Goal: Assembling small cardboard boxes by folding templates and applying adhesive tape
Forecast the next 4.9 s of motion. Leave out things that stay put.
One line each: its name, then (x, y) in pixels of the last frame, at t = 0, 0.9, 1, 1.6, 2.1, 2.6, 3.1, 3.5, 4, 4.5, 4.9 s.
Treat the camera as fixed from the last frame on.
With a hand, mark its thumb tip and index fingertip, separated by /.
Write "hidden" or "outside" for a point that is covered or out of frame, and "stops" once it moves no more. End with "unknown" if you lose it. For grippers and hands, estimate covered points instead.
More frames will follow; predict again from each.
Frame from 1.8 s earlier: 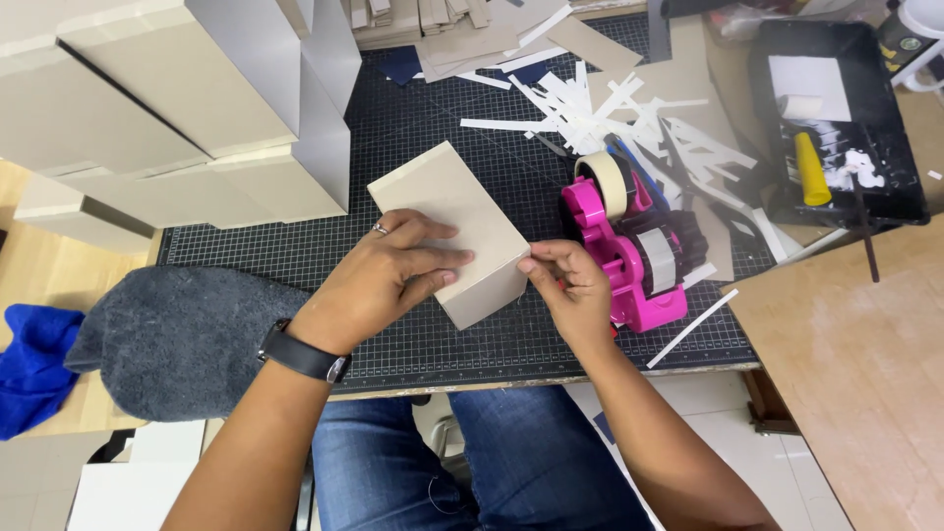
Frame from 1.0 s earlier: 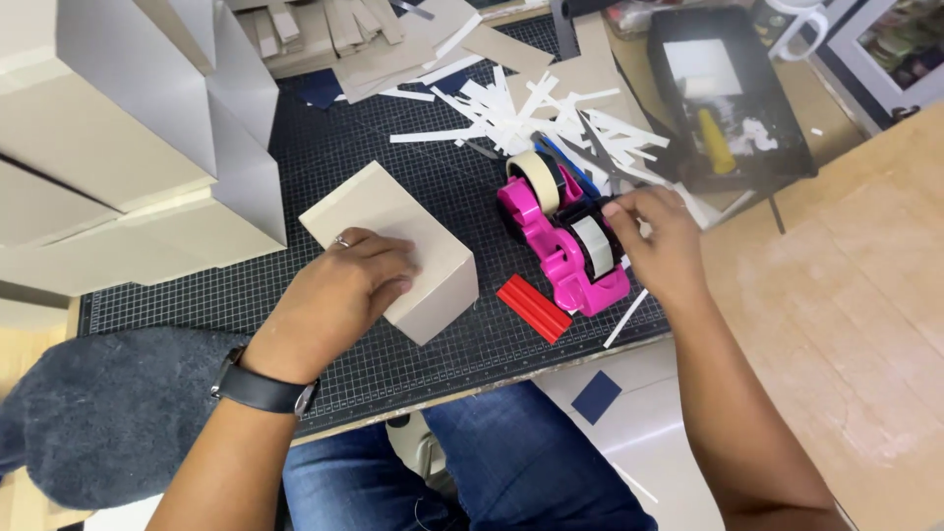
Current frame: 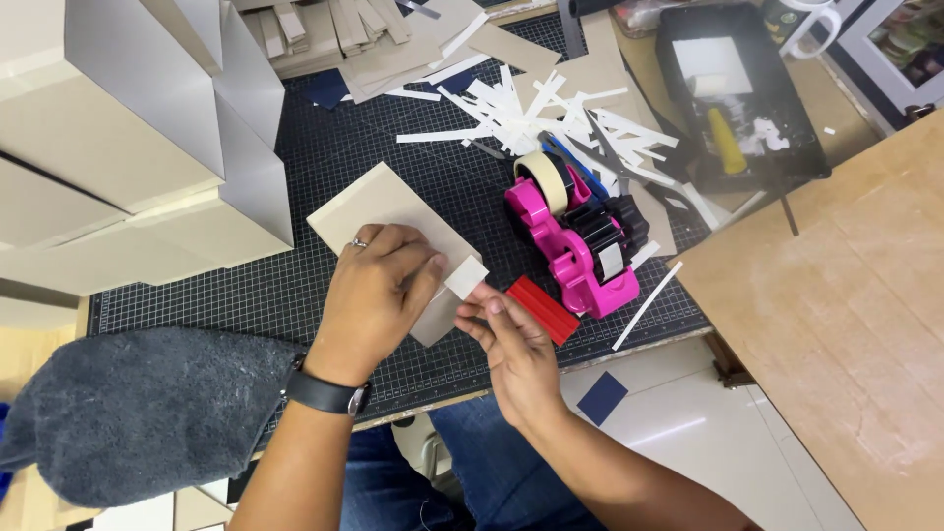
short piece of masking tape: (611, 260) (611, 260) (611, 260) (611, 260) (611, 260) (611, 260) (611, 260) (611, 260) (611, 260) (614, 263) (450, 309)
left hand: (442, 257)/(440, 264) (464, 253)/(440, 266) (464, 252)/(440, 266) (453, 262)/(441, 270) (458, 261)/(443, 270) (472, 271)/(444, 270) (464, 284)/(444, 275) (457, 295)/(445, 273) (430, 280)/(441, 273) (423, 291)/(424, 282) (414, 302)/(424, 280)
right hand: (493, 304)/(475, 279) (490, 296)/(475, 271) (491, 296)/(474, 272) (486, 295)/(471, 277) (475, 270)/(473, 279) (476, 272)/(475, 280) (465, 264)/(464, 266) (459, 273)/(462, 268) (614, 264)/(619, 260) (621, 258)/(629, 255) (479, 335)/(467, 312)

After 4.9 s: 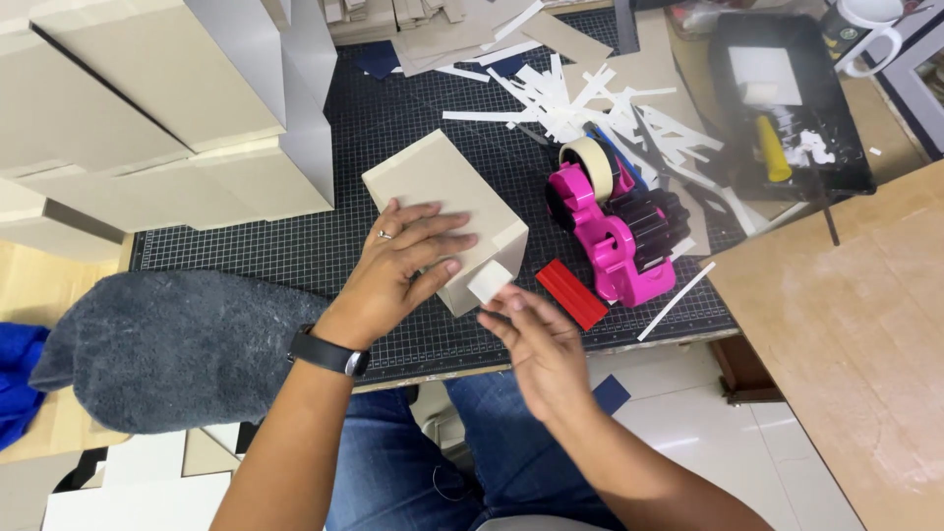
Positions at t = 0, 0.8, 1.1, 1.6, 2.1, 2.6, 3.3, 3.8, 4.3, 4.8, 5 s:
short piece of masking tape: (490, 282) (463, 273) (464, 274) (464, 274) hidden hidden hidden hidden hidden hidden hidden
short piece of masking tape: hidden hidden hidden hidden hidden hidden (649, 246) (645, 246) (548, 269) (489, 258) (489, 259)
left hand: (463, 267)/(474, 247) (461, 261)/(471, 242) (466, 262)/(471, 244) (471, 248)/(470, 243) (485, 274)/(474, 244) (488, 271)/(471, 244) (490, 277)/(472, 247) (460, 247)/(477, 240) (449, 233)/(474, 239) (467, 230)/(473, 238) (472, 236)/(471, 241)
right hand: (516, 309)/(507, 286) (485, 303)/(473, 280) (484, 300)/(474, 280) (467, 281)/(468, 285) (514, 305)/(514, 290) (695, 198)/(677, 201) (652, 193)/(646, 204) (662, 240)/(670, 234) (577, 281)/(571, 273) (510, 284)/(497, 269) (509, 285)/(496, 269)

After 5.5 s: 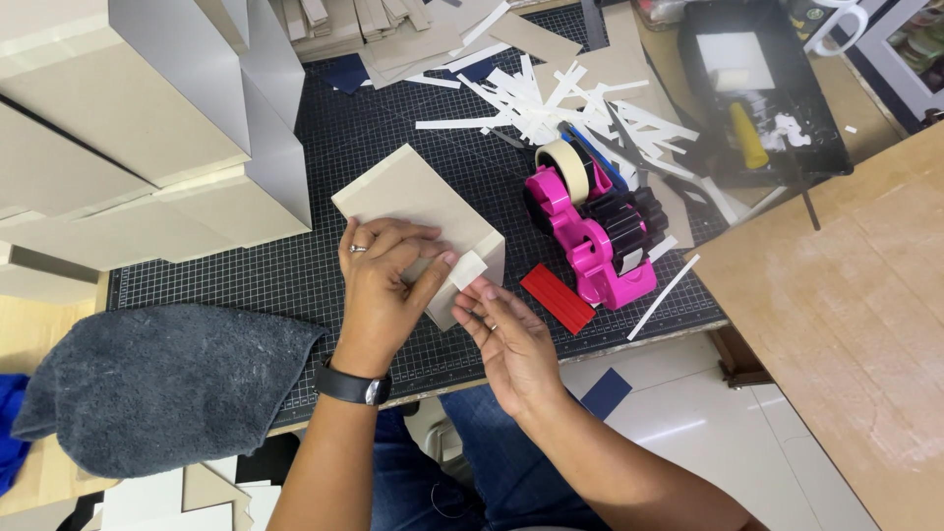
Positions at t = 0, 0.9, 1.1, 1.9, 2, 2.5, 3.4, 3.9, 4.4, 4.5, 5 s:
beige cardboard box: (419, 235) (419, 232) (418, 234) (415, 240) (415, 236) (408, 242) (408, 246) (419, 242) (438, 285) (445, 252) (418, 264)
red plastic scraper: (558, 298) (558, 298) (558, 298) (533, 305) (530, 303) (479, 256) (476, 239) (551, 237) (592, 261) (574, 272) (468, 338)
left hand: (454, 255)/(449, 253) (448, 250)/(444, 255) (477, 262)/(450, 256) (495, 270)/(453, 258) (489, 264)/(451, 257) (458, 305)/(418, 235) (461, 304)/(414, 231) (432, 272)/(488, 219) (441, 352)/(433, 349) (460, 344)/(452, 344) (481, 343)/(483, 331)
right hand: (488, 295)/(474, 279) (503, 288)/(473, 278) (504, 291)/(473, 278) (525, 321)/(533, 280) (524, 324)/(527, 285) (481, 274)/(480, 230) (487, 260)/(480, 215) (540, 247)/(549, 205) (583, 267)/(590, 218) (560, 286)/(568, 233) (468, 356)/(464, 311)

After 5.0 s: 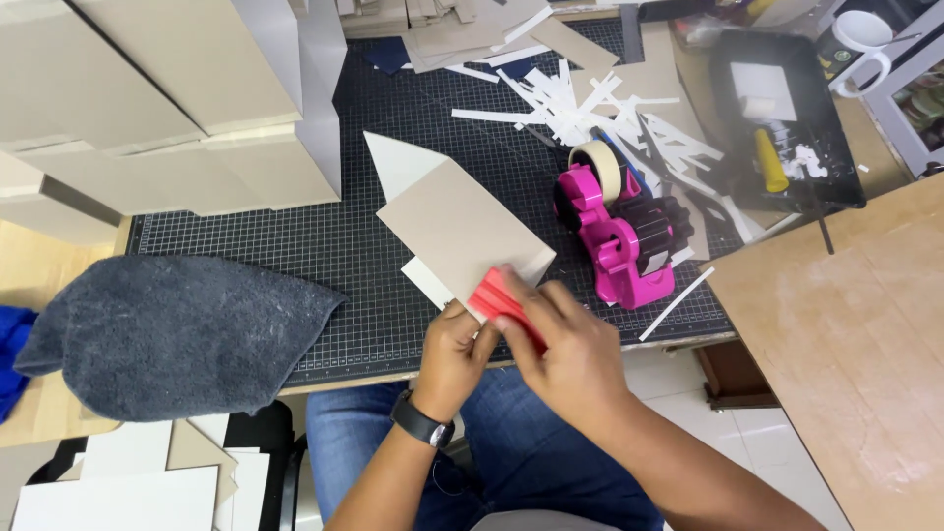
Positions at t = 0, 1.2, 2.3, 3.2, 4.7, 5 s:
beige cardboard box: (459, 236) (456, 245) (385, 250) (382, 273) (394, 274) (402, 267)
red plastic scraper: (506, 307) (568, 247) (530, 275) (498, 278) (528, 272) (538, 282)
left hand: (510, 317)/(512, 307) (515, 314)/(511, 323) (452, 319)/(473, 293) (456, 326)/(464, 306) (461, 327)/(458, 315) (462, 325)/(460, 313)
right hand: (503, 324)/(504, 280) (560, 261)/(565, 217) (531, 289)/(538, 252) (495, 281)/(504, 264) (520, 263)/(531, 252) (552, 291)/(562, 256)

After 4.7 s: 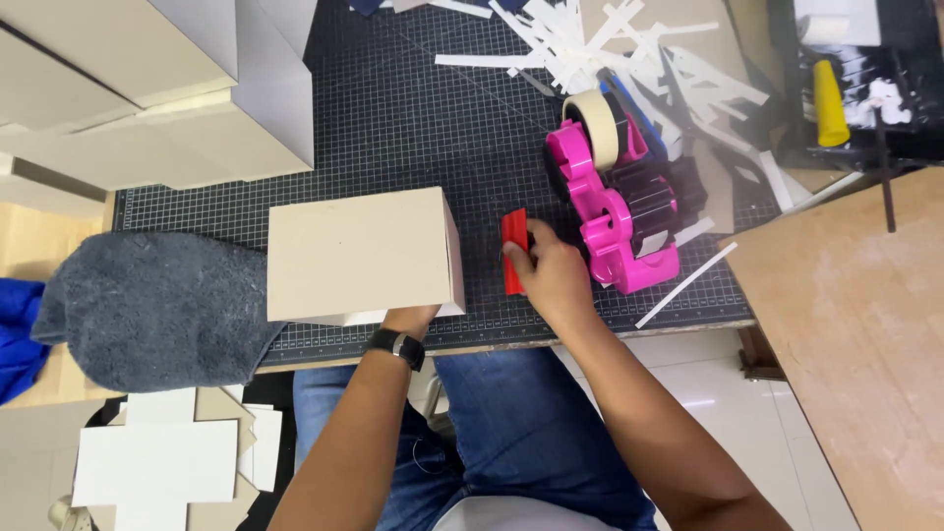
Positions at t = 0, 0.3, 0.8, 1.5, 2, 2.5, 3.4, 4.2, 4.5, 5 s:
beige cardboard box: (364, 257) (368, 251) (368, 282) (373, 278) (370, 267) (344, 257) (335, 256) stops
thin dark glue brush: (885, 168) (885, 168) (885, 168) outside outside outside (570, 248) (593, 267) (592, 270) (581, 270)
left hand: (438, 314)/(438, 299) (435, 315)/(436, 299) (397, 347)/(384, 283) (345, 194)/(342, 182) (350, 185)/(341, 163) (370, 176)/(348, 168) (365, 150)/(349, 157) (365, 146)/(348, 152) stops
right hand: (502, 245)/(520, 229) (528, 284)/(541, 243) (866, 246)/outside outside outside (930, 198)/(887, 216) (550, 244)/(527, 237) (586, 260)/(552, 255) (591, 260)/(552, 259) (593, 274)/(550, 270)

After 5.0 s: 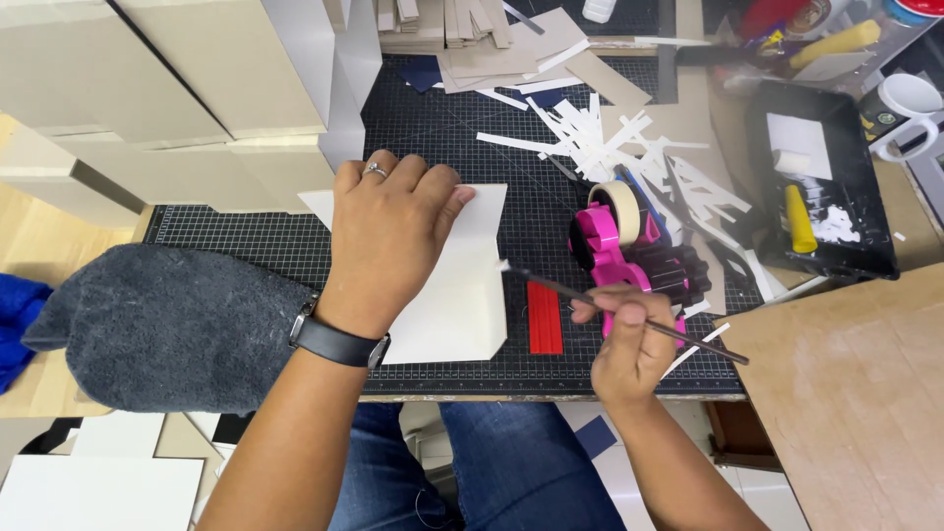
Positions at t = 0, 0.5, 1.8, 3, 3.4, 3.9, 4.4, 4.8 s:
beige cardboard box: (422, 273) (422, 271) (421, 270) (428, 271) (440, 280) (434, 277) (420, 279) (418, 273)
thin dark glue brush: (624, 314) (653, 367) (656, 374) (797, 373) (883, 267) (872, 274) stops
left hand: (470, 189)/(449, 189) (470, 188)/(439, 199) (471, 189)/(440, 199) (469, 198)/(443, 200) (445, 209)/(456, 188) (429, 199)/(432, 204) (445, 234)/(426, 242) (473, 276)/(503, 266)
right hand: (644, 315)/(602, 310) (665, 356)/(634, 357) (656, 366)/(626, 366) (803, 363)/(768, 362) (863, 254)/(862, 253) (789, 328)/(823, 308) (476, 374)/(509, 248) (476, 377)/(507, 259)

